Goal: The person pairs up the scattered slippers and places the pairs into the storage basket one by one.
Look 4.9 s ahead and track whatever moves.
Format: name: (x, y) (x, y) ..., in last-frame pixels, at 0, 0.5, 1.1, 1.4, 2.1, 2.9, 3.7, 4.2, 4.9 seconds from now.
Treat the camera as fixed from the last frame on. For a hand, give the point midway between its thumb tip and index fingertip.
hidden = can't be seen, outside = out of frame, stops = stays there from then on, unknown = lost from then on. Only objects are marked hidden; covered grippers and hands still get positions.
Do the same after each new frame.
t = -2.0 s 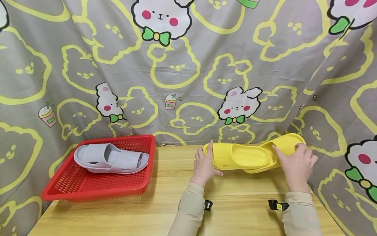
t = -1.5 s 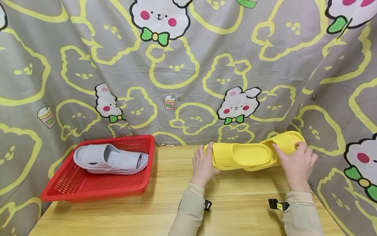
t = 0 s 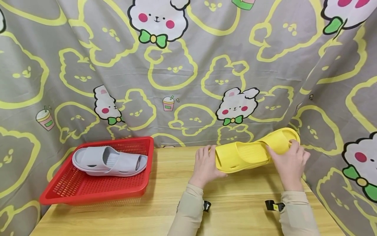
yellow slipper: (242, 156) (243, 156) (243, 155) (242, 155) (240, 155) (239, 154) (240, 155) (237, 154) (234, 154)
yellow slipper: (271, 147) (272, 147) (272, 146) (271, 146) (268, 147) (261, 147) (260, 148) (257, 148) (253, 148)
right hand: (281, 146) (282, 145) (283, 145) (282, 145) (279, 147) (271, 148) (270, 149) (266, 149) (264, 150)

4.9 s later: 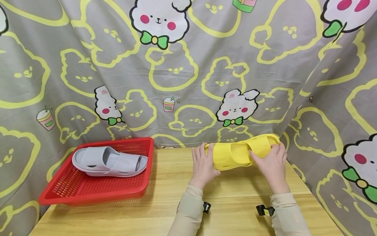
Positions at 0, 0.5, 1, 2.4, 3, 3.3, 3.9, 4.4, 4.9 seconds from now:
yellow slipper: (234, 155) (232, 153) (229, 155) (230, 159) (231, 159) (230, 159) (229, 158) (227, 158) (226, 157)
yellow slipper: (253, 149) (252, 147) (247, 152) (249, 160) (248, 159) (247, 159) (246, 158) (244, 158) (242, 157)
right hand: (264, 151) (261, 146) (255, 154) (259, 162) (258, 161) (258, 160) (257, 160) (254, 159) (250, 158)

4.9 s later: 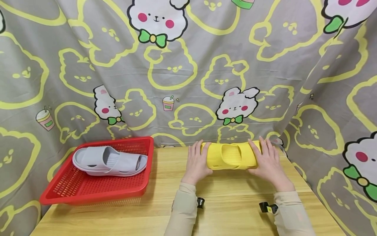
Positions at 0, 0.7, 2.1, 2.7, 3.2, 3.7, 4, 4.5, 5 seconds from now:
yellow slipper: (226, 156) (221, 153) (211, 145) (201, 141) (195, 139) (189, 135) (184, 134) (176, 134) (168, 134)
yellow slipper: (242, 155) (236, 152) (228, 144) (218, 140) (211, 138) (205, 135) (201, 134) (194, 133) (186, 133)
left hand: (211, 158) (206, 157) (195, 148) (185, 143) (178, 141) (170, 137) (166, 136) (159, 136) (150, 136)
right hand: (250, 156) (245, 154) (248, 151) (245, 151) (241, 153) (234, 156) (228, 159) (220, 164) (212, 168)

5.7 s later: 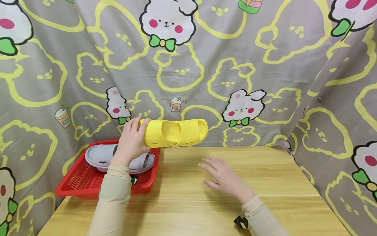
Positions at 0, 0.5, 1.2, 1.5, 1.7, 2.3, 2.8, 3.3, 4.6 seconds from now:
yellow slipper: (166, 132) (156, 132) (145, 134) (143, 135) (142, 136) (141, 136) (135, 136) (129, 136) (114, 141)
yellow slipper: (184, 132) (175, 132) (164, 134) (161, 135) (160, 136) (159, 136) (154, 137) (149, 138) (135, 142)
left hand: (148, 135) (137, 134) (125, 135) (124, 136) (122, 136) (120, 136) (114, 136) (108, 136) (91, 140)
right hand: (201, 174) (191, 178) (176, 186) (169, 190) (166, 192) (159, 192) unknown

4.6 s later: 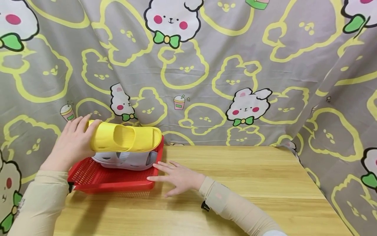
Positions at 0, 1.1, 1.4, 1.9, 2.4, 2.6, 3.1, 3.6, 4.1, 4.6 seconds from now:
yellow slipper: (117, 138) (114, 153) (116, 158) (118, 161) (117, 163) (116, 164) (115, 166) stops
yellow slipper: (138, 140) (131, 158) (133, 162) (136, 166) (135, 168) (135, 168) (133, 170) stops
left hand: (95, 136) (92, 151) (95, 155) (97, 158) (95, 160) (94, 161) (97, 165) (106, 155) stops

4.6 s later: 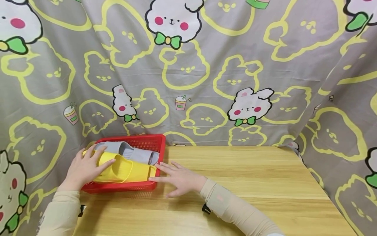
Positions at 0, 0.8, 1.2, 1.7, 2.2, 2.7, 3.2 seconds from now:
left hand: (108, 155) (104, 160) (103, 161) (103, 163) stops

